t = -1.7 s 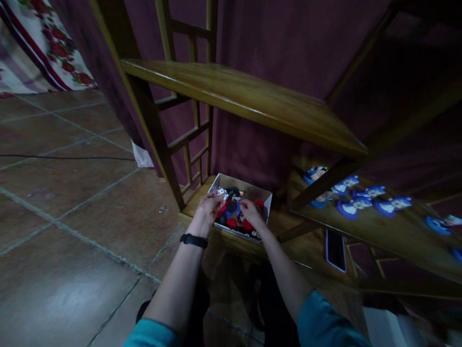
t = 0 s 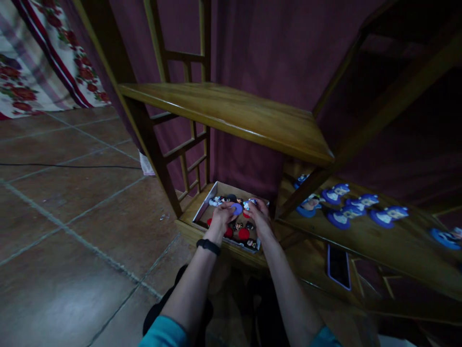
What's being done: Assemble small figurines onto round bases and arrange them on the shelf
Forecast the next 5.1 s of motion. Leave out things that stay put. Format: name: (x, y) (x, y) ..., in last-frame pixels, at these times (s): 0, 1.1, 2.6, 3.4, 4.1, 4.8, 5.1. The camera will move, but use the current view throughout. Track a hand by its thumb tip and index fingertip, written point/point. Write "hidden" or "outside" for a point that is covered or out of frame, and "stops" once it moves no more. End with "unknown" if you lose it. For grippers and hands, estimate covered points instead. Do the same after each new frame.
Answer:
purple and white figurine: (249, 204) (238, 202) (242, 198) (244, 198) (242, 198) stops
round purple base: (237, 209) (230, 206) (229, 200) stops
left hand: (236, 208)/(236, 204) (229, 206)/(230, 205) (226, 201)/(229, 197) (222, 196)/(229, 198) (223, 197)/(226, 199) (234, 206)/(230, 202) (231, 205)/(231, 203)

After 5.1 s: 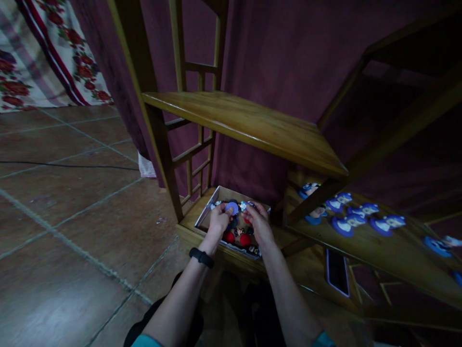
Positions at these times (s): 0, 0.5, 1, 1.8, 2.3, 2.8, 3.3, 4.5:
right hand: (249, 206)/(249, 204) (248, 207)/(251, 203) (245, 209)/(248, 204) (244, 211)/(245, 205) (245, 213)/(245, 209) stops

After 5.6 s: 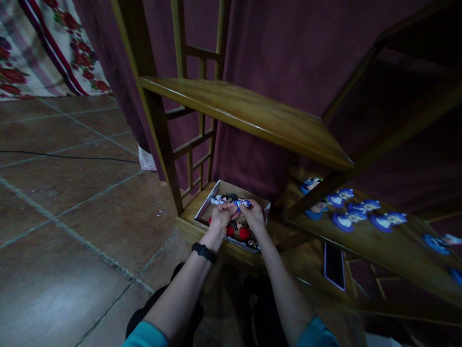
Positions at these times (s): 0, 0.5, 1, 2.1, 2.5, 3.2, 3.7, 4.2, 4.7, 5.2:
purple and white figurine: (245, 203) (237, 199) (241, 199) (234, 201) (235, 203) (236, 203) (237, 200) (240, 199) (240, 201) (237, 199)
round purple base: (239, 205) (236, 205) (238, 204) (231, 204) (233, 204) (236, 197) (236, 193) (237, 194) (238, 196) (236, 206)
left hand: (239, 208)/(237, 206) (235, 205)/(234, 200) (238, 206)/(236, 201) (232, 208)/(231, 198) (236, 204)/(236, 197) (236, 203)/(236, 195) (237, 202)/(230, 198) (236, 198)/(237, 193) (237, 199)/(236, 196) (233, 200)/(233, 202)

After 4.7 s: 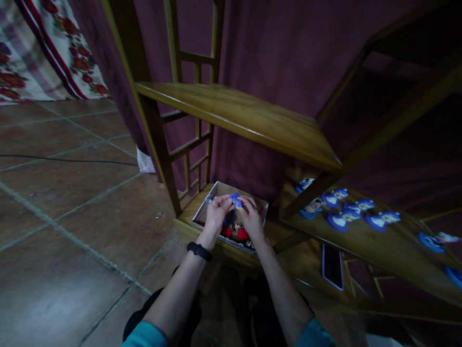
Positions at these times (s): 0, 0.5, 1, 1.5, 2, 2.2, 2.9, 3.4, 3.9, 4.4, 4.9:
round purple base: (235, 198) (233, 207) (232, 209) (233, 207) (233, 207) (232, 204) (231, 210) (233, 209) (233, 205) stops

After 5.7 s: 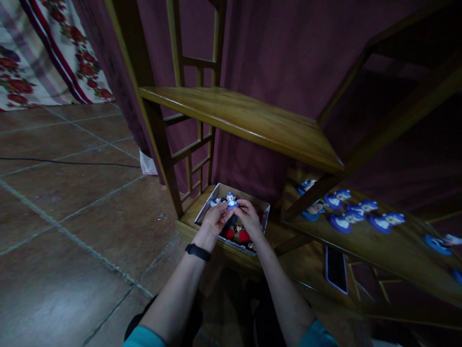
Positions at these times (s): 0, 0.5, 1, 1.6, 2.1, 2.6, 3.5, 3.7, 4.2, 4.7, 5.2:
left hand: (228, 204)/(228, 202) (233, 206)/(231, 202) (235, 207)/(234, 203) (238, 208)/(236, 199) (239, 207)/(231, 200) (239, 207)/(234, 200) (239, 207)/(233, 201) (239, 207)/(233, 202) (237, 207)/(232, 201) (235, 205)/(235, 200) (232, 204)/(232, 199)

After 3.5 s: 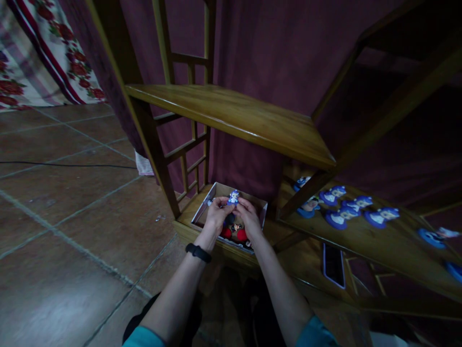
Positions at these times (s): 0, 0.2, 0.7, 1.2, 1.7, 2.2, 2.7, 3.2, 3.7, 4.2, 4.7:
purple and white figurine: (234, 196) (235, 196) (234, 196) (233, 196) (229, 196) (232, 194) (232, 194) (232, 193) (230, 195) (234, 200) (229, 204)
left hand: (236, 206)/(229, 201) (236, 206)/(230, 201) (234, 206)/(229, 200) (232, 204)/(232, 198) (229, 203)/(229, 198) (228, 201)/(232, 198) (226, 201)/(230, 200) (228, 201)/(228, 197) (231, 207)/(223, 192) (228, 208)/(224, 195) (223, 205)/(221, 195)
right hand: (238, 203)/(237, 198) (238, 204)/(237, 199) (238, 204)/(238, 198) (238, 205)/(238, 199) (238, 206)/(237, 199) (240, 203)/(238, 199) (237, 205)/(235, 202) (237, 204)/(235, 200) (232, 206)/(232, 198) (232, 205)/(232, 199) (231, 208)/(227, 201)

